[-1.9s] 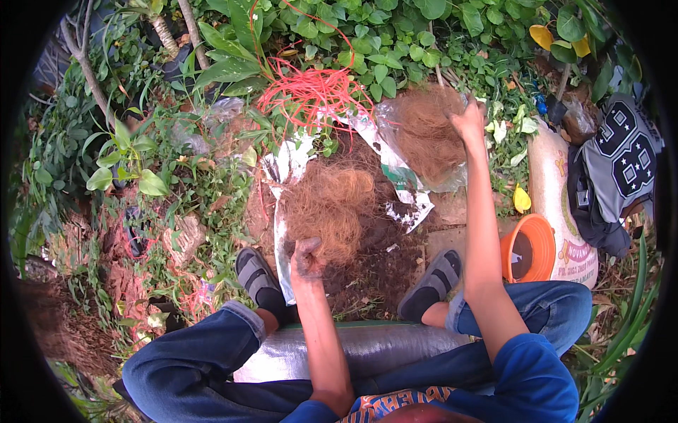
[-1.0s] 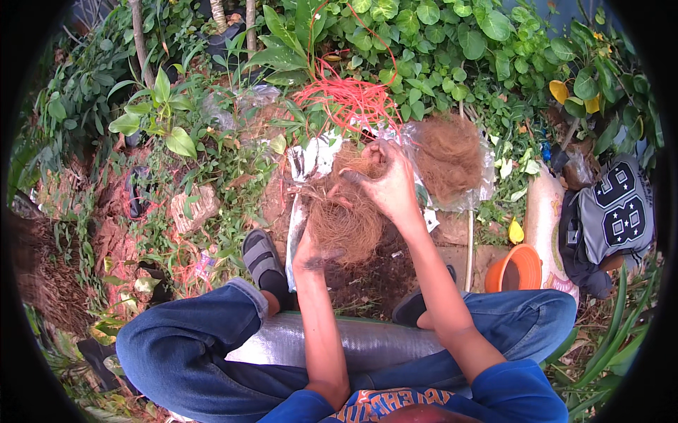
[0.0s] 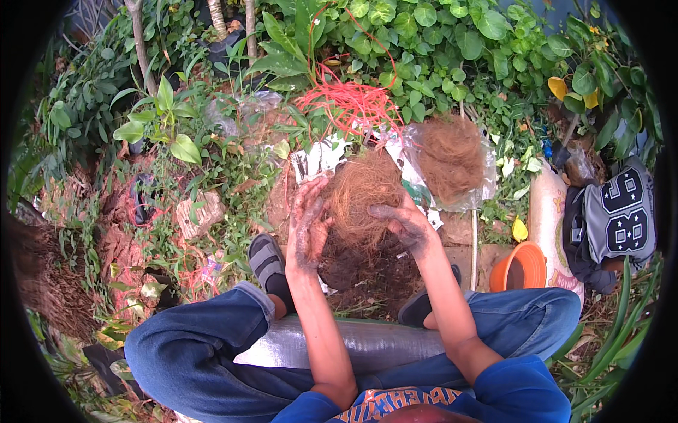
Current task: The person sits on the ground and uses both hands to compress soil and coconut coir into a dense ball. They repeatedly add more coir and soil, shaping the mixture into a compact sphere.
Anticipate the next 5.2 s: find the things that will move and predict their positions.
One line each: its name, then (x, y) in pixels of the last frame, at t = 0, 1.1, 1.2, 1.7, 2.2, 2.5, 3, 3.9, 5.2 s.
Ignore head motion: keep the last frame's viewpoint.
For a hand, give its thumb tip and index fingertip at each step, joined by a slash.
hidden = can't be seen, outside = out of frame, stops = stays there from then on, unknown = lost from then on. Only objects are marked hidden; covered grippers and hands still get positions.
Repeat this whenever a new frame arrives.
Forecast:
ball of soil and coconut coir: (363, 198) (380, 193) (383, 193) (381, 196) (378, 205) (381, 204) (376, 210) (389, 205) (434, 191)
left hand: (316, 206)/(313, 182) (367, 201)/(346, 171) (336, 201)/(340, 175) (353, 193)/(339, 176) (336, 191)/(334, 182) (349, 205)/(345, 201) (344, 169)/(335, 167) (268, 123)/(263, 119) (352, 213)/(346, 193)
right hand: (372, 213)/(373, 176) (398, 191)/(394, 171) (400, 192)/(396, 173) (390, 209)/(389, 170) (393, 223)/(385, 177) (394, 226)/(388, 176) (396, 227)/(388, 185) (412, 212)/(401, 179) (466, 171)/(431, 155)

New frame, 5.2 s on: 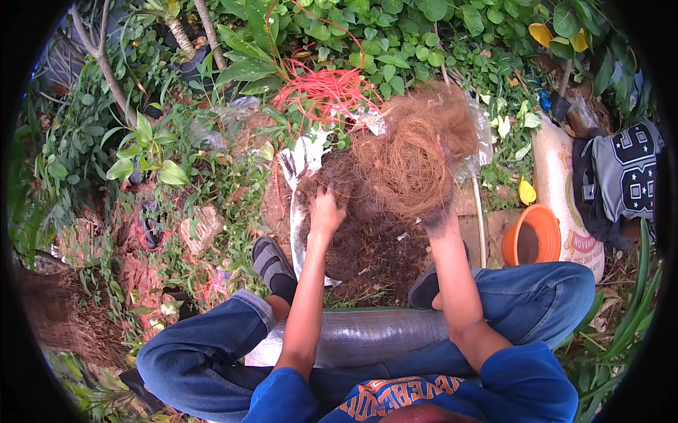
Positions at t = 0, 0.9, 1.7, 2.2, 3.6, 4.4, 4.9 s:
ball of soil and coconut coir: (410, 169) (388, 161) (375, 171) (387, 183) (349, 180) (340, 201) (336, 195)
left hand: (343, 202)/(334, 183) (372, 190)/(373, 175) (281, 151)/(292, 160) (377, 187)/(354, 155) (341, 185)/(338, 158) (315, 212)/(350, 146) (318, 190)/(330, 149)
right hand: (442, 142)/(400, 131) (417, 138)/(387, 128) (401, 169)/(386, 152) (390, 188)/(379, 155) (405, 163)/(403, 132) (405, 140)/(410, 118) (357, 172)/(350, 159)

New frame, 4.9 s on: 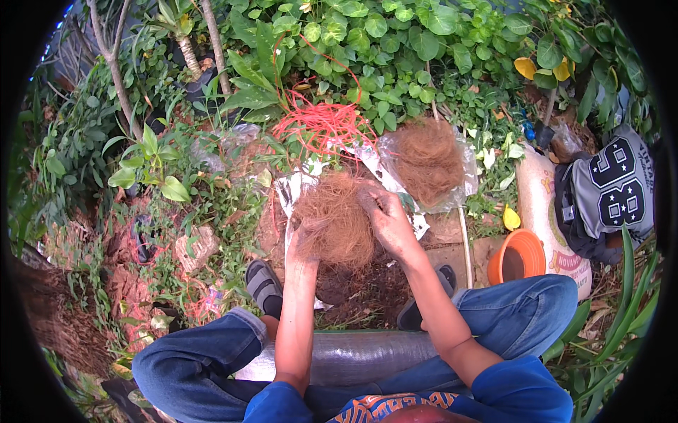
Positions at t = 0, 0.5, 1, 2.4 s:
ball of soil and coconut coir: (336, 219) (335, 195) (330, 188) (328, 176)
left hand: (321, 213)/(331, 178) (325, 191)/(322, 178) (348, 191)/(322, 172) (354, 199)/(324, 167)
right hand: (355, 199)/(349, 188) (339, 225)/(346, 182) (377, 202)/(360, 179) (339, 223)/(364, 168)

